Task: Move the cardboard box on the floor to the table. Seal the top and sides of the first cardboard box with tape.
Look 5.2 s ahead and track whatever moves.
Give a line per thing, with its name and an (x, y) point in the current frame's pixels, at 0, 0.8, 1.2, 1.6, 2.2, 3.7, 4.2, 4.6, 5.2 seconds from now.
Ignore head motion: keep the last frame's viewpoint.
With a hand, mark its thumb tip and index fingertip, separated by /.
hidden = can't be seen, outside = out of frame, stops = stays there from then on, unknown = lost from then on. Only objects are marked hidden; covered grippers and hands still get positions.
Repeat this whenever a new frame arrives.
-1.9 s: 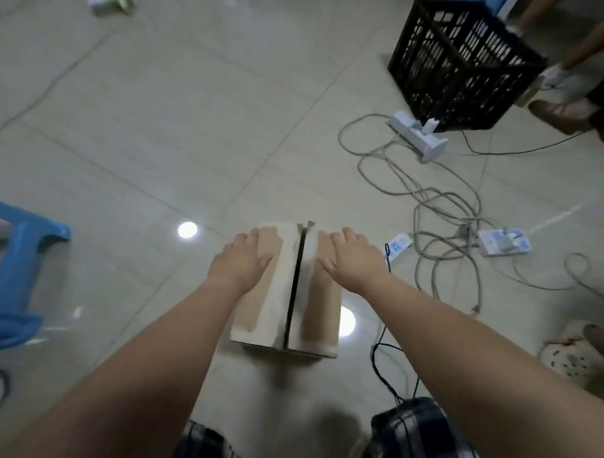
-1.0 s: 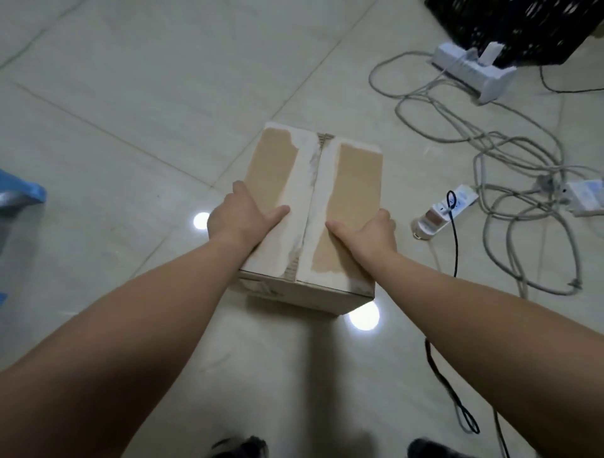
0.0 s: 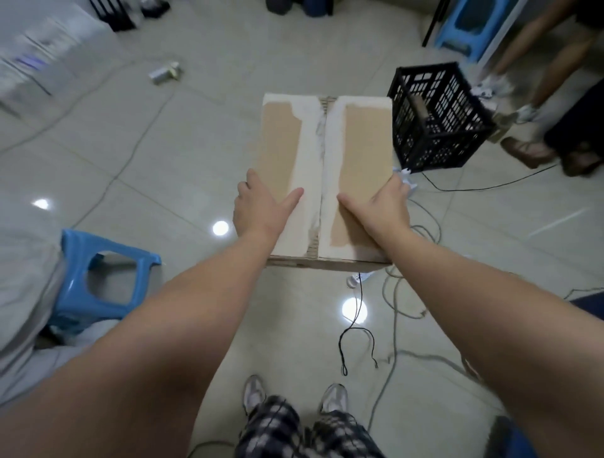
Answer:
white and brown cardboard box: (324, 181) (283, 19) outside outside outside outside outside outside outside
left hand: (300, 186)/(249, 168) (264, 21)/(228, 14) outside outside outside outside outside outside outside
right hand: (340, 192)/(385, 176) (297, 27)/(337, 31) outside outside outside outside outside outside outside

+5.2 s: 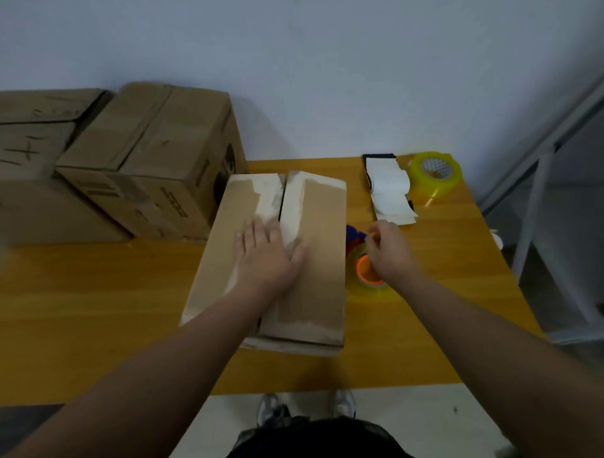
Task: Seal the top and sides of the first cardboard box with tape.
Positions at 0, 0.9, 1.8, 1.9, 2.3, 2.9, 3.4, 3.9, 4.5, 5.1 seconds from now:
white and brown cardboard box: (276, 262) (276, 262) (299, 278) (298, 275) (296, 278) (305, 284) (301, 288) stops
blue and orange tape dispenser: (369, 263) (393, 252) (347, 215) (334, 220) (297, 229) (293, 240) (293, 240) (284, 243) (295, 249) (286, 253)
left hand: (303, 239)/(271, 212) (333, 245)/(291, 215) (297, 338)/(324, 270) (281, 335)/(312, 276) (249, 288)/(228, 246) (211, 240)/(231, 246) (240, 216)/(248, 222) (224, 219)/(229, 224) (187, 248)/(163, 273) (198, 259)/(182, 282)
right hand: (367, 233)/(365, 229) (395, 254)/(408, 227) (346, 217)/(366, 169) (331, 222)/(348, 168) (296, 232)/(294, 174) (295, 252)/(290, 196) (294, 255)/(290, 196) (277, 258)/(260, 188) (278, 255)/(257, 211) (261, 260)/(243, 222)

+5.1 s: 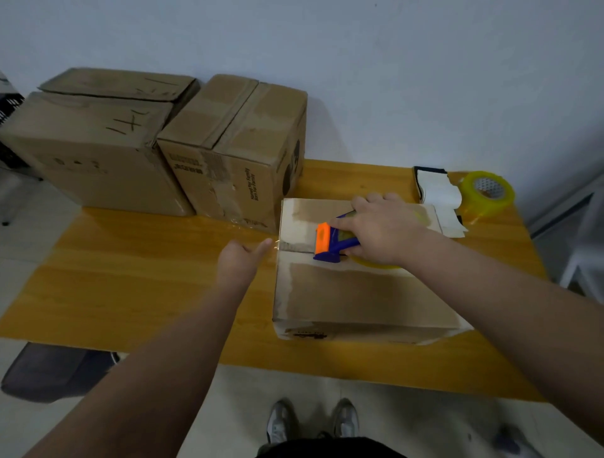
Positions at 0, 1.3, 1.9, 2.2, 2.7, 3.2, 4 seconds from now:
white and brown cardboard box: (366, 274) (367, 275) (368, 274) (368, 274) (369, 275) (333, 294) (290, 294)
blue and orange tape dispenser: (360, 243) (362, 241) (367, 241) (436, 241) (424, 246) (383, 263) (360, 264)
left hand: (268, 238)/(250, 258) (316, 275)/(289, 210) (318, 271)/(307, 216) (317, 271)/(306, 218) (382, 272)/(353, 220) (332, 292)/(306, 240) (309, 283)/(287, 237)
right hand: (337, 245)/(323, 209) (344, 244)/(327, 211) (345, 247)/(327, 212) (411, 248)/(393, 211) (400, 252)/(380, 222) (361, 270)/(354, 241) (346, 270)/(321, 226)

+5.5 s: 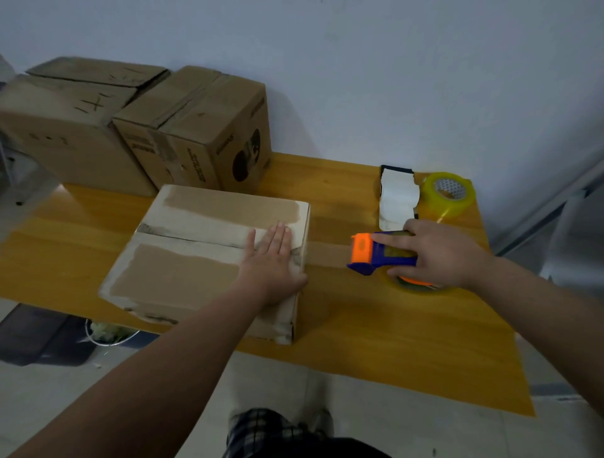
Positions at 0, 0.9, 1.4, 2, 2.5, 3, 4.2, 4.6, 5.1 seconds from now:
blue and orange tape dispenser: (396, 258) (350, 274) (372, 280) (356, 295) stops
left hand: (307, 268)/(288, 221) (307, 252)/(300, 220) (306, 252)/(295, 222) (309, 255)/(298, 224) (311, 256)/(299, 225) (307, 266)/(297, 225) (277, 260)/(282, 230) (230, 253)/(229, 224) (163, 233)/(143, 211)
right hand: (383, 267)/(368, 225) (332, 262)/(340, 260) (356, 259)/(374, 236) (349, 258)/(356, 236) (312, 228)/(307, 236) (312, 257)/(320, 259) (296, 235)/(285, 245) (296, 234)/(291, 258) (295, 239)/(298, 258)

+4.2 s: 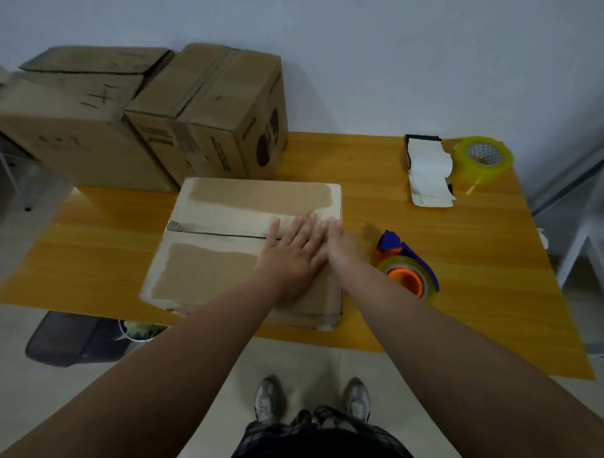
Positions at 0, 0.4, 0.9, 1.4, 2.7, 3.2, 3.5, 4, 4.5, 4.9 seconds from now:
white and brown cardboard box: (248, 251) (253, 254) (263, 255) (240, 260) (293, 288) (350, 223) stops
blue and orange tape dispenser: (405, 273) (405, 273) (405, 273) (405, 273) (426, 324) (478, 276) (453, 238) (379, 236) (389, 255) (365, 267)
left hand: (326, 250)/(325, 217) (274, 246)/(266, 216) (199, 231)/(174, 210) (223, 233)/(205, 207) (364, 349)/(355, 286) (367, 276)/(389, 236) (381, 182)/(398, 231) (348, 185)/(347, 203) (284, 202)/(281, 216) (263, 248)/(239, 270)
right hand: (338, 221)/(323, 232) (338, 220)/(333, 245) (339, 226)/(339, 244) (317, 258)/(314, 260) (435, 318)/(451, 305) (489, 278)/(506, 247) (461, 246)/(488, 181) (391, 247)/(402, 174) (374, 275)/(372, 207) (348, 276)/(325, 236)

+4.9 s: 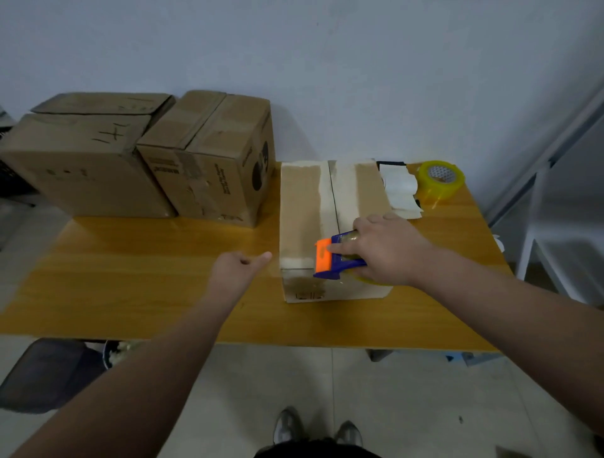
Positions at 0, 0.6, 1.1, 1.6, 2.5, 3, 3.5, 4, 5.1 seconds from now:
white and brown cardboard box: (336, 230) (336, 230) (336, 230) (336, 230) (336, 230) (334, 227) (331, 223) (336, 225) (344, 221)
blue and orange tape dispenser: (357, 258) (346, 262) (347, 261) (347, 262) (346, 263) (345, 259) (340, 253) (351, 253) (429, 252)
left hand: (268, 253)/(249, 271) (263, 258)/(250, 275) (275, 262)/(263, 277) (279, 262)/(265, 279) (281, 266)/(284, 264) (290, 278)/(302, 236) (290, 268)/(303, 248) (285, 265)/(302, 236) (342, 272)/(340, 232)
right hand: (343, 266)/(321, 235) (335, 269)/(314, 243) (336, 263)/(311, 244) (336, 265)/(312, 247) (335, 267)/(314, 249) (332, 261)/(310, 246) (325, 256)/(309, 240) (335, 268)/(314, 239) (404, 256)/(380, 234)

